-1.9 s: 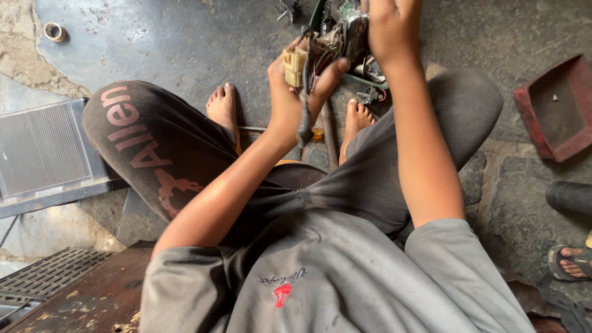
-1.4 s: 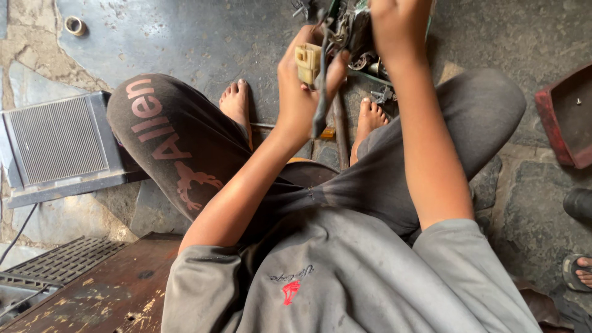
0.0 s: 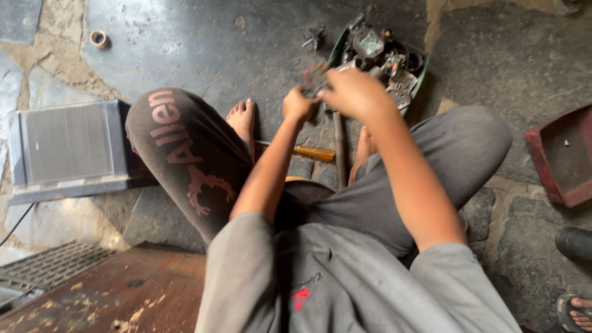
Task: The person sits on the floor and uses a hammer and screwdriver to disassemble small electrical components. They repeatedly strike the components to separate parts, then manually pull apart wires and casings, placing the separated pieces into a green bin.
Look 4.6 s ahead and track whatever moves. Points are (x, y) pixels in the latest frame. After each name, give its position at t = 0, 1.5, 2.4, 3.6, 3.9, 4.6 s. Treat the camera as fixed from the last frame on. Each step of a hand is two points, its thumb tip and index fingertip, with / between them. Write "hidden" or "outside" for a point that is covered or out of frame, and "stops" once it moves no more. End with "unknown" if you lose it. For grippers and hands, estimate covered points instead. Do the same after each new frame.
hammer with wooden handle: (339, 146) (339, 146) (340, 129) (347, 90) (338, 115) (337, 107)
orange-handled screwdriver: (301, 151) (317, 123) (320, 70) (309, 70) (307, 75) (305, 76)
electrical switch with wires and connector: (314, 81) (312, 111) stops
left hand: (324, 96)/(307, 91) (311, 127)/(311, 115) (312, 88)/(301, 80) (311, 81)/(299, 74) (319, 84)/(308, 75) (322, 76)/(310, 67)
right hand: (321, 95)/(334, 89) (370, 73)/(385, 65) (318, 145)/(350, 134) (327, 107)/(337, 103) (325, 135)/(332, 126) (326, 128)/(336, 115)

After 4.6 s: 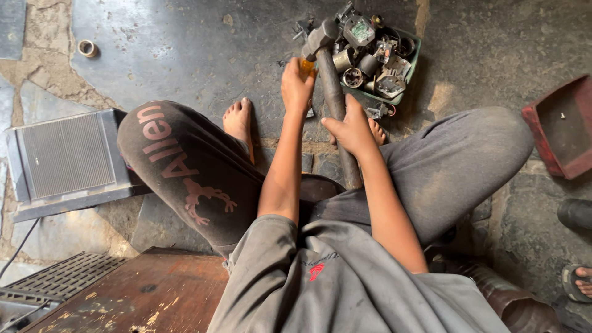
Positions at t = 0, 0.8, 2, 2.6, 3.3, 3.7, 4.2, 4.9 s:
hammer with wooden handle: (335, 97) (334, 104) (333, 90) (348, 81) (345, 94) (339, 90) (344, 91) (341, 95)
right hand: (324, 120)/(333, 106) (318, 114)/(329, 111) (321, 112)/(333, 106) (334, 106)/(341, 94) (332, 110)/(343, 105) (326, 110)/(339, 104) (330, 112)/(349, 111) (323, 108)/(333, 110)

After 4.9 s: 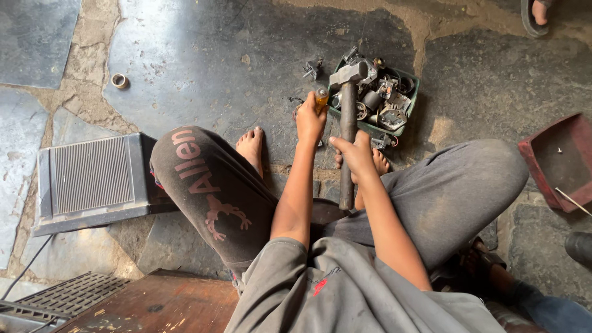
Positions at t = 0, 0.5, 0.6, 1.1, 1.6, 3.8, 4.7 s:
hammer with wooden handle: (349, 128) (342, 131) (341, 131) (339, 132) (338, 133) (326, 130) (337, 116)
orange-handled screwdriver: (320, 100) (317, 99) (317, 100) (319, 102) (317, 105) (299, 101) (304, 106)
left hand: (327, 105)/(317, 97) (325, 104)/(314, 96) (325, 104)/(314, 95) (326, 107)/(316, 100) (324, 107)/(314, 99) (317, 90)/(313, 94) (316, 98)/(307, 98)
right hand: (331, 139)/(341, 141) (327, 139)/(335, 141) (325, 139)/(333, 142) stops

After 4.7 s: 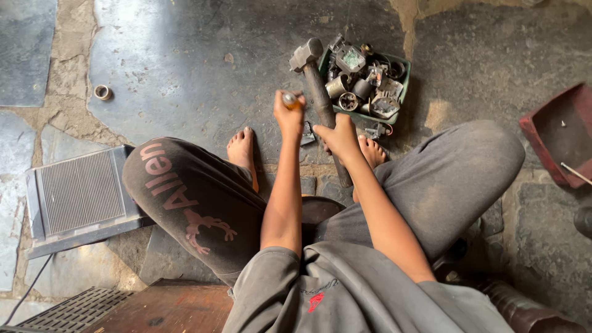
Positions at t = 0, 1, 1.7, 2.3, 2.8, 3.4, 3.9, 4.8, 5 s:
hammer with wooden handle: (325, 109) (347, 105) (337, 108) (368, 92) (348, 107) (339, 113) (336, 125) (504, 128) (477, 153)
orange-handled screwdriver: (290, 102) (293, 97) (296, 99) (301, 100) (295, 103) (304, 101) stops
left hand: (303, 92)/(293, 94) (306, 97)/(292, 91) (305, 103)/(293, 96) (310, 105)/(298, 97) (305, 104)/(292, 97) (312, 107)/(301, 101) (310, 103)/(300, 96) (314, 113)/(300, 103) (311, 111)/(298, 99)
right hand: (315, 127)/(326, 129) (333, 128)/(344, 127) (323, 131)/(335, 130) (349, 115)/(358, 118) (334, 135)/(356, 133) (327, 139)/(339, 135) (336, 147)/(350, 139) (454, 170)/(458, 157) (473, 190)/(457, 170)

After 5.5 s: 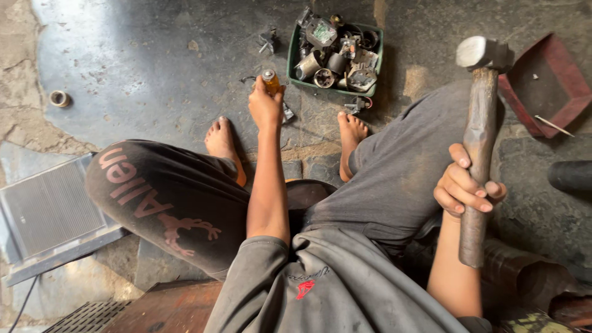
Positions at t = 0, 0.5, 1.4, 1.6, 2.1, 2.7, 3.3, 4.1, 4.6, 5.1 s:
hammer with wooden handle: (480, 139) (501, 138) (515, 147) (515, 142) (515, 154) (515, 154) (512, 154) (507, 153) (505, 157) (505, 160)
orange-handled screwdriver: (270, 82) (267, 81) (246, 77) (247, 76) (247, 73) (252, 72) (254, 73) (264, 73) stops
left hand: (283, 88)/(266, 80) (280, 85)/(263, 78) (261, 75)/(241, 73) (261, 77)/(241, 66) (255, 79)/(239, 60) (257, 79)/(248, 59) (260, 78)/(251, 59) (272, 80)/(262, 60) (270, 82)/(262, 55) (269, 82)/(261, 55)
right hand: (494, 189)/(469, 165) (516, 195)/(490, 180) (509, 199)/(501, 188) (509, 199)/(501, 190) (512, 203)/(504, 192) (516, 203)/(508, 193) (518, 200)/(506, 191) (513, 198)/(503, 190) (523, 199)/(508, 191) (522, 199)/(508, 191)

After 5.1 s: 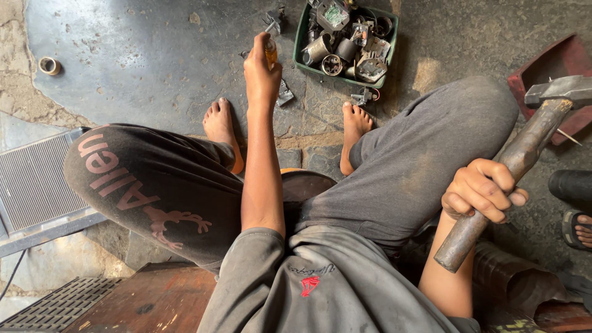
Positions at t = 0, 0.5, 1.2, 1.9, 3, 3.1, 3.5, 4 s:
hammer with wooden handle: (513, 162) (502, 115) (310, 79) (330, 88) (320, 87) (320, 86) (318, 82) (312, 81)
orange-handled screwdriver: (270, 52) (277, 59) (273, 57) (263, 66) (279, 65) (277, 63) stops
left hand: (272, 65)/(265, 35) (284, 65)/(269, 52) (282, 62)/(270, 54) (273, 73)/(260, 65) (289, 61)/(275, 65) (286, 59)/(273, 62) (285, 64)/(273, 57) (284, 65)/(271, 56)
right hand: (527, 203)/(513, 194) (461, 139)/(467, 150) (308, 99)/(320, 88) (318, 112)/(329, 105) (307, 109)/(319, 108) (307, 108)/(318, 106) (313, 108)/(322, 101) (313, 106)/(320, 92)

